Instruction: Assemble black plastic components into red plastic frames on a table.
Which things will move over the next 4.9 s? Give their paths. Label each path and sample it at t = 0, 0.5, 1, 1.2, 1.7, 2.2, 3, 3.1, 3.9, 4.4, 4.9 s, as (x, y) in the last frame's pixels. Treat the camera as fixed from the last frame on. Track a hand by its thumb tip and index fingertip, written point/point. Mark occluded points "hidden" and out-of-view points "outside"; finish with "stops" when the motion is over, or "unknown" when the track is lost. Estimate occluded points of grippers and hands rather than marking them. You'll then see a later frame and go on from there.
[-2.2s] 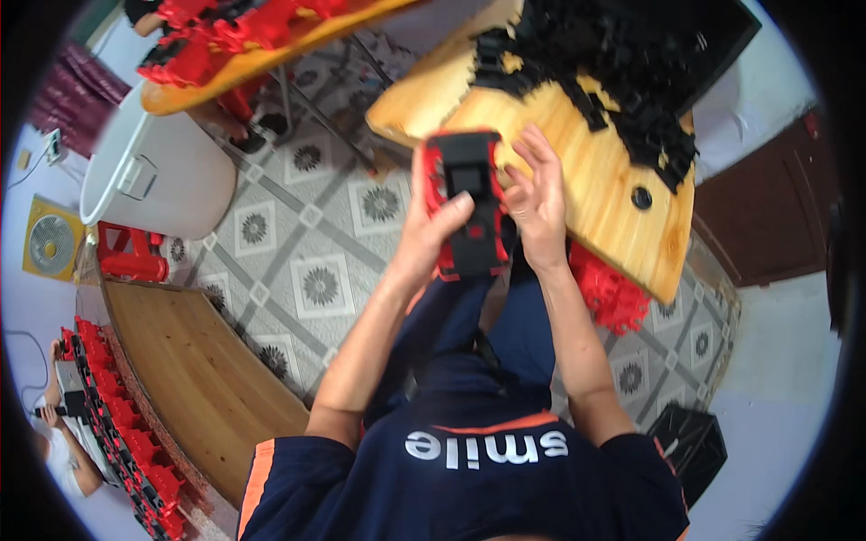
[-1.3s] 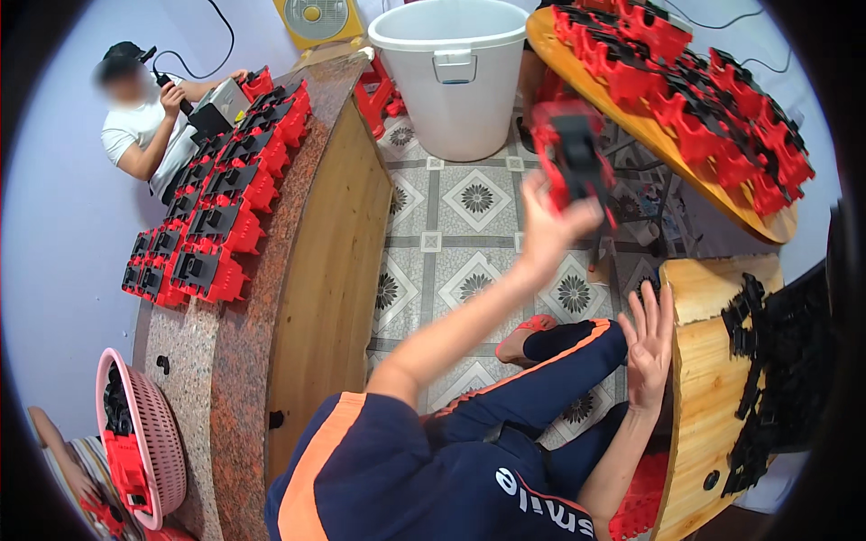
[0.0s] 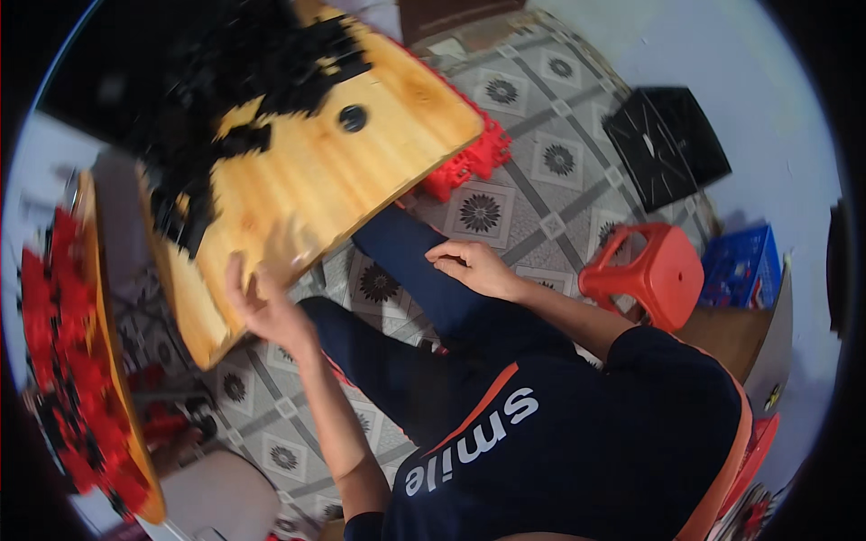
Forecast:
stack of red plastic frames: hidden (363, 127) (363, 127) (351, 123) (347, 122) (356, 103) (497, 51) (535, 53) (348, 244) (202, 249) (131, 484)
left hand: (253, 280)/(232, 270) (470, 224)/(451, 202) (384, 179)/(384, 222) (379, 146)/(366, 185) (356, 142)/(369, 140) (352, 143)/(364, 136) (509, 140)/(496, 129) (544, 160)/(522, 143) (338, 371)/(309, 348) (152, 304)/(170, 295) outside
right hand: (436, 266)/(425, 256) (473, 190)/(473, 182) (329, 85)/(342, 65) (311, 79)/(327, 61) (303, 89)/(303, 70) (311, 76)/(311, 53) (503, 28)/outside (542, 31)/outside (322, 124)/(305, 80) (164, 152)/(156, 133) unknown

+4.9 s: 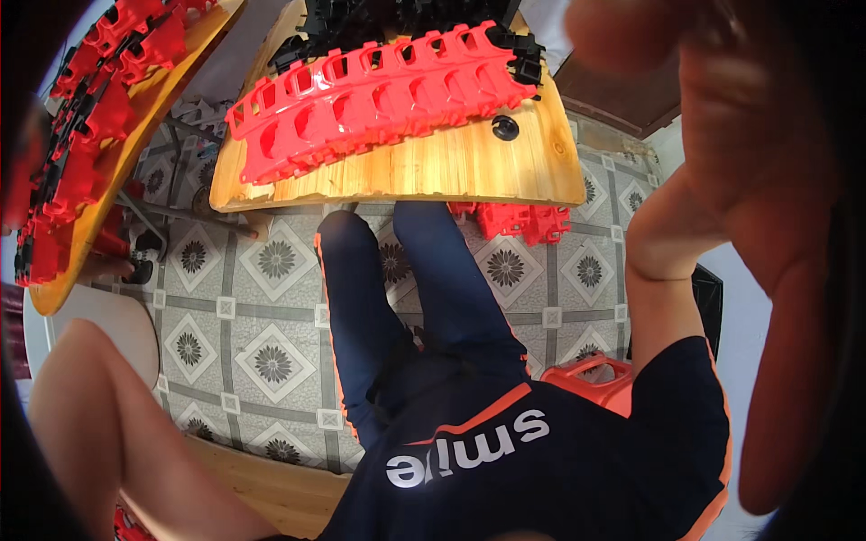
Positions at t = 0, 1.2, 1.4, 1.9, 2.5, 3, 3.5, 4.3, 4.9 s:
stack of red plastic frames: (379, 101) (386, 101) (366, 101) (359, 102) stops
red plastic frame: hidden (501, 85) (534, 81) (464, 144) (413, 180) (418, 174) (397, 183) (389, 200) (271, 276)
black plastic insert: hidden hidden hidden hidden hidden (519, 33) (424, 161) (423, 190) (286, 252)
left hand: (75, 475)/(65, 460) (491, 131)/(493, 90) (478, 137)/(486, 90) (436, 132)/(406, 117) (362, 180)/(395, 163) (371, 171)/(381, 149) (397, 177)/(355, 151) (416, 209)/(349, 159) (323, 311)/(193, 263)

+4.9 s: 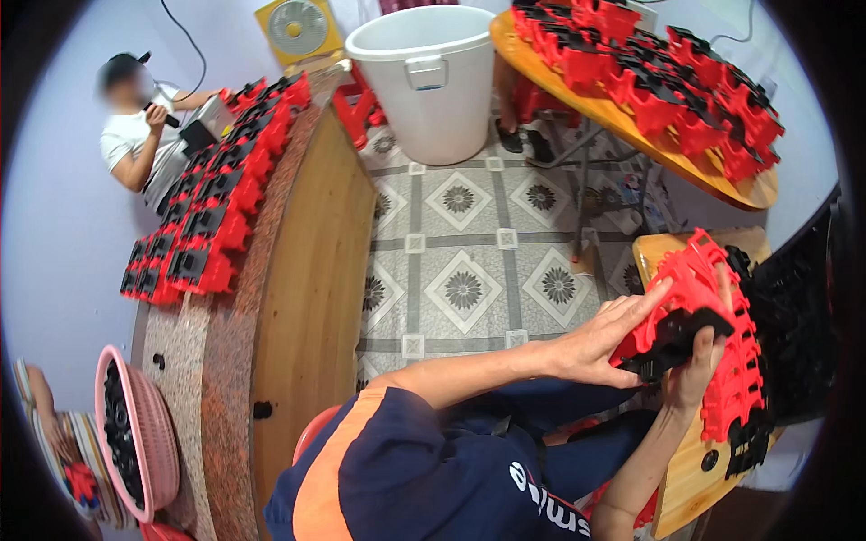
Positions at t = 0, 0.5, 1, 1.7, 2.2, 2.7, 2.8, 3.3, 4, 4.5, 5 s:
stack of red plastic frames: (724, 352) (724, 352) (724, 352) (717, 324) stops
red plastic frame: (656, 331) (138, 287) (435, 422) (742, 416) hidden hidden hidden hidden hidden hidden hidden
black plastic insert: (677, 342) (124, 283) hidden hidden hidden hidden hidden hidden hidden hidden hidden
red plastic frame: hidden hidden hidden (742, 416) (693, 401) (651, 404) (650, 409) (655, 436) (662, 418) (653, 425) (673, 360)
black plastic insert: hidden hidden hidden hidden hidden (752, 417) (715, 442) (687, 454) (679, 423) (655, 431) (685, 376)
left hand: (631, 373)/(655, 263) (144, 269)/(141, 259) (169, 269)/(137, 299) (701, 390)/(726, 388) (700, 398)/(699, 362) (647, 406)/(657, 369) (647, 408)/(656, 378) (648, 437)/(663, 400) (665, 434)/(680, 385) (660, 427)/(677, 371) (664, 418)/(677, 317)
right hand: (712, 336)/(708, 273) (656, 292)/(649, 255) (633, 352)/(632, 329) (722, 431)/(725, 432) (757, 416)/(761, 411) (755, 431)/(754, 428) (723, 461)/(719, 452) (698, 444)/(707, 429) (660, 450)/(672, 460) (690, 420)/(700, 417) (652, 418)/(688, 387)

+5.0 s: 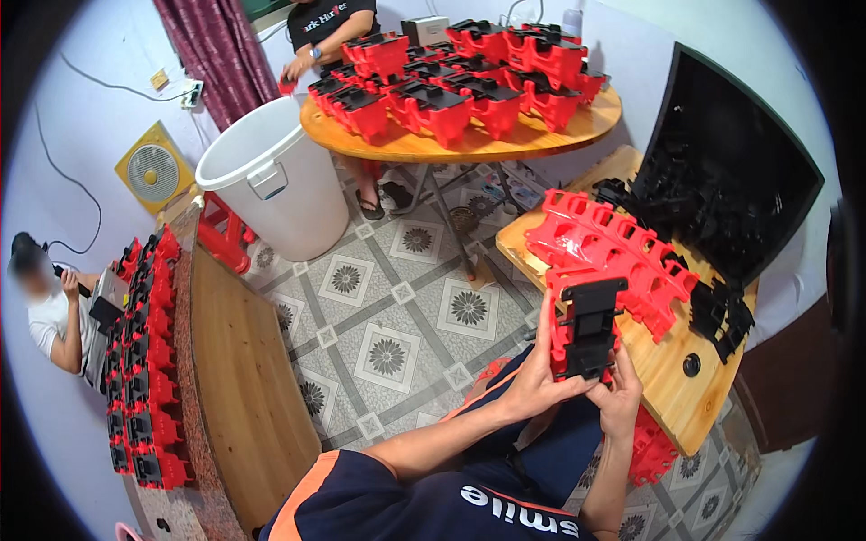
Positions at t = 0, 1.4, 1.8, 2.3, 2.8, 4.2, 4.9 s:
red plastic frame: (568, 322) (167, 514) (168, 510) hidden hidden hidden hidden
black plastic insert: (591, 327) (148, 508) (148, 509) hidden hidden hidden hidden
red plastic frame: hidden hidden hidden hidden (707, 298) (622, 369) (616, 347)
left hand: (590, 375)/(544, 287) (150, 504)/(155, 505) (146, 507)/(154, 513) (415, 331)/(409, 291) (654, 311)/(640, 268) (598, 360)/(588, 334) (599, 356)/(580, 315)
right hand: (583, 380)/(608, 330) (539, 336)/(533, 319) (533, 347)/(528, 330) (592, 366)/(603, 353) (671, 338)/(677, 324) (660, 337)/(655, 321) (641, 390)/(655, 393)

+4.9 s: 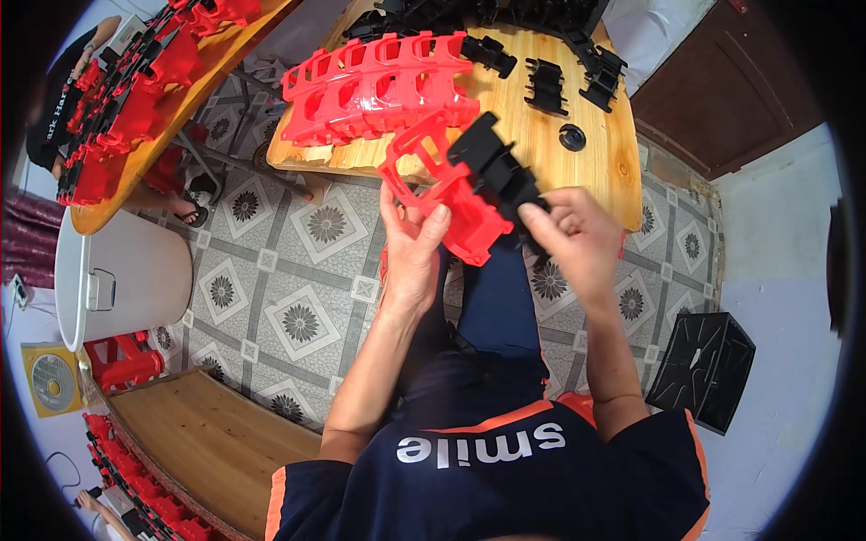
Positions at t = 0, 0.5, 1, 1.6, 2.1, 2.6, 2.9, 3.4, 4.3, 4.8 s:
stack of red plastic frames: (379, 89) (379, 89) (379, 89) (379, 89) (379, 89) (379, 89) (386, 73) (356, 72) stops
red plastic frame: (444, 189) (437, 211) (461, 214) (514, 178) (514, 99) (552, 75) stops
black plastic insert: (503, 180) (465, 182) (504, 208) (541, 162) (535, 77) (571, 51) (571, 51) (571, 51) hidden hidden
red plastic frame: hidden hidden hidden hidden hidden hidden (455, 70) (450, 22) (476, 139) (453, 183)
black plastic insert: (545, 85) (545, 85) (545, 85) (545, 85) (580, 69) (595, 59) (595, 59) (595, 59) (614, 90) (540, 164)
left hand: (439, 205)/(396, 172) (469, 220)/(410, 169) (505, 246)/(421, 171) (547, 225)/(486, 154) (557, 99)/(486, 90) (471, 114)/(443, 75) (427, 110)/(410, 81) (427, 94)/(406, 66) (440, 134)/(458, 123) (409, 183)/(419, 163)
right hand: (524, 210)/(545, 203) (484, 222)/(511, 212) (494, 203)/(500, 151) (560, 142)/(567, 118) (596, 95)/(596, 85) (558, 107)/(567, 84) (459, 108)/(459, 96) (513, 102)/(516, 80) (626, 100)/(631, 92) (567, 182)/(572, 164)

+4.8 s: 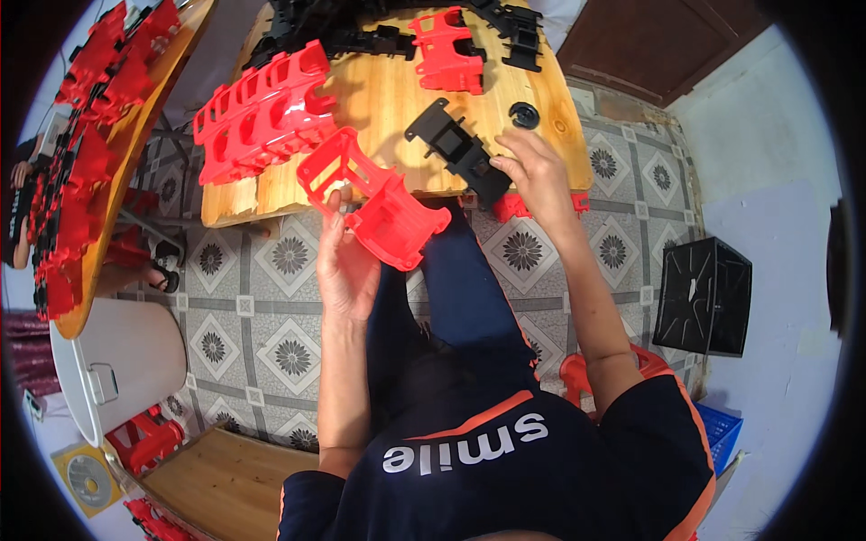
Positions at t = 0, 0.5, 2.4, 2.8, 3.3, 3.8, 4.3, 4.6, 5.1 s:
red plastic frame: (448, 51) (448, 51) (434, 56) (70, 190) hidden (55, 184) (32, 190) stops
black plastic insert: hidden hidden hidden (58, 190) hidden (48, 179) (25, 189) stops
red plastic frame: (374, 199) (371, 212) (234, 100) hidden hidden (38, 222) (20, 219) stops
black plastic insert: (460, 151) (416, 178) (204, 129) hidden hidden (37, 221) hidden hidden hidden
assembled red and black unit: hidden hidden hidden (37, 303) (37, 303) (37, 303) (37, 303) (39, 319) (35, 273)
assembled red and black unit: hidden hidden hidden (39, 266) (39, 266) (39, 266) (39, 266) (45, 274) (35, 244)
left hand: (327, 216)/(336, 188) (335, 217)/(341, 189) (229, 134)/(274, 134) (33, 381)/(59, 365) unknown
right hand: (497, 160)/(499, 139) (458, 215)/(447, 190) (446, 75)/(461, 44) (79, 126)/(97, 163) unknown

